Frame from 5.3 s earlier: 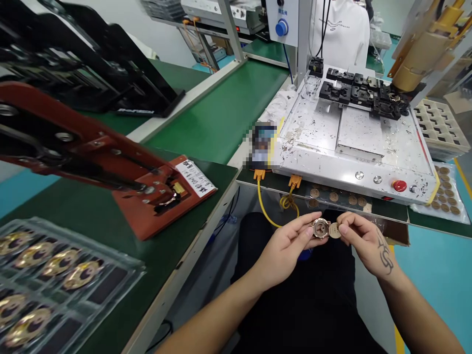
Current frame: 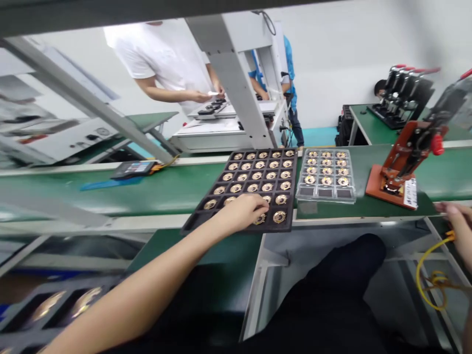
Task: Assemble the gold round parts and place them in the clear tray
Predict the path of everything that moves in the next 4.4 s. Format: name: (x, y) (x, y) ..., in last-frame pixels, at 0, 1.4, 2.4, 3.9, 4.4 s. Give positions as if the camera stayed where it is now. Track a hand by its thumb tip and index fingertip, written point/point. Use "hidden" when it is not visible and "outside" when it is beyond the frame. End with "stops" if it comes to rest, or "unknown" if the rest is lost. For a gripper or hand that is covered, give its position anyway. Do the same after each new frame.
left hand: (268, 208)/(269, 212) (371, 185)/(374, 180) (463, 228)/outside unknown
right hand: (446, 208)/(441, 202) (415, 218)/(414, 200) (465, 263)/outside unknown

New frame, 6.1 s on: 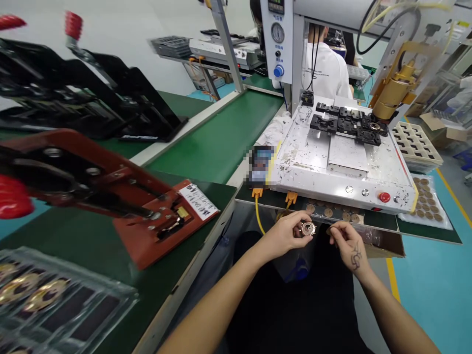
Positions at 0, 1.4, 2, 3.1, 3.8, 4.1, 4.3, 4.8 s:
gold round case: (308, 229) (311, 243) (311, 242) (314, 245) (313, 246) (310, 247) (311, 239) (308, 242)
small bronze disc: (330, 231) (314, 245) (327, 250) (314, 246) (313, 246) (312, 242) (311, 239) (308, 242)
left hand: (310, 239)/(311, 227) (308, 244)/(314, 230) (306, 241)/(313, 229) (309, 246)/(316, 231) (316, 252)/(318, 234) (310, 255)/(313, 228) (311, 248)/(307, 227) (309, 249)/(311, 243)
right hand: (333, 231)/(329, 230) (318, 241)/(322, 249) (332, 246)/(335, 254) (318, 243)/(322, 250) (317, 246)/(323, 253) (315, 250)/(311, 244) (314, 241)/(317, 242) (310, 244)/(310, 241)

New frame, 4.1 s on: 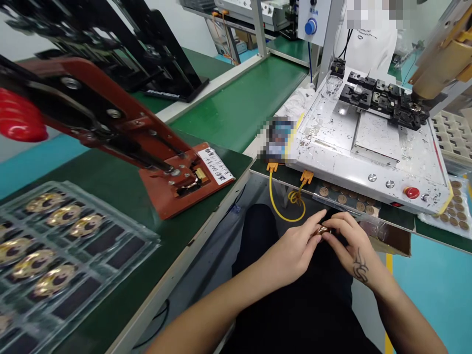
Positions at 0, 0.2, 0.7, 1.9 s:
gold round case: (322, 229) (325, 221) (322, 224) (272, 188)
small bronze disc: (325, 225) (325, 222) (322, 224) (269, 189)
red-handled toggle press lever: (20, 118) (20, 118) (20, 118) outside
left hand: (322, 237)/(328, 212) (324, 231)/(322, 210) (323, 232)/(325, 226) (63, 106)/(16, 162)
right hand: (327, 234)/(324, 227) (328, 225)/(331, 226) (325, 227)/(323, 224) (272, 202)/(263, 182)

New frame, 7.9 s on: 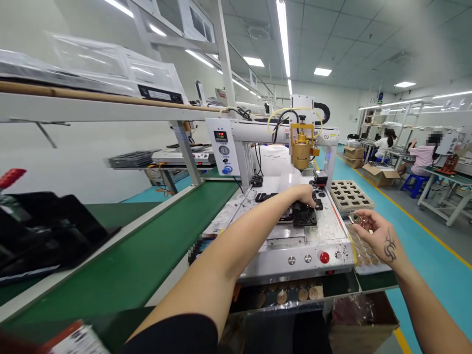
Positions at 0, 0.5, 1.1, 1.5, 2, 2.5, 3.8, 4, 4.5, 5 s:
gold round case: hidden (294, 186) (271, 223) (294, 313) (306, 322) (304, 323) (287, 342) (287, 345) (290, 344) (292, 345)
gold round case: (358, 219) (311, 203) (309, 197) (308, 192) stops
small bronze disc: hidden hidden hidden hidden hidden hidden (304, 335) (302, 338) (279, 343) (280, 343)
left hand: (316, 209)/(309, 204) (300, 194)/(298, 187) (269, 237)/(270, 225) (290, 324)/(293, 304) (304, 338)/(307, 321) (302, 333)/(308, 317) (270, 335)/(284, 317) (268, 337)/(282, 319) (269, 340)/(281, 319) (270, 342)/(282, 320)
right hand: (352, 225)/(355, 215) (311, 207)/(312, 202) (316, 203)/(316, 200) (342, 259)/(351, 258) (319, 302)/(314, 293) (325, 328)/(318, 331) (306, 329)/(314, 341) (304, 330)/(311, 344) (286, 336)/(293, 348) (287, 337)/(294, 349)

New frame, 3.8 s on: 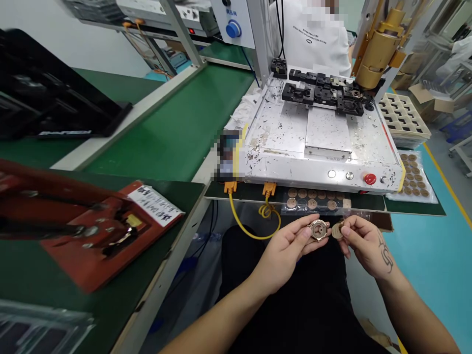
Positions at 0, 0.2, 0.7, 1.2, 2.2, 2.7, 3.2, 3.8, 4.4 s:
gold round case: (120, 239) (120, 239) (120, 239) (120, 239) (120, 239) (120, 239) (120, 239) (120, 239) (109, 233)
gold round case: (319, 230) (318, 232) (319, 232) (320, 232) (310, 230) (292, 237) (244, 218) (158, 212) (130, 211)
small bronze disc: (337, 231) (336, 233) (319, 234) (320, 233) (310, 230) (292, 237) (244, 218) (158, 212) (130, 211)
left hand: (314, 229)/(321, 216) (313, 229)/(320, 217) (313, 231)/(320, 218) (314, 233)/(322, 219) (311, 236)/(309, 232) (292, 238)/(291, 236) unknown
right hand: (342, 229)/(344, 236) (341, 229)/(343, 238) (325, 230)/(329, 238) (325, 231)/(331, 239) (314, 228)/(315, 230) (298, 250)/(284, 227) (252, 233)/(236, 213) (150, 227)/(151, 208) (127, 226)/(129, 214)

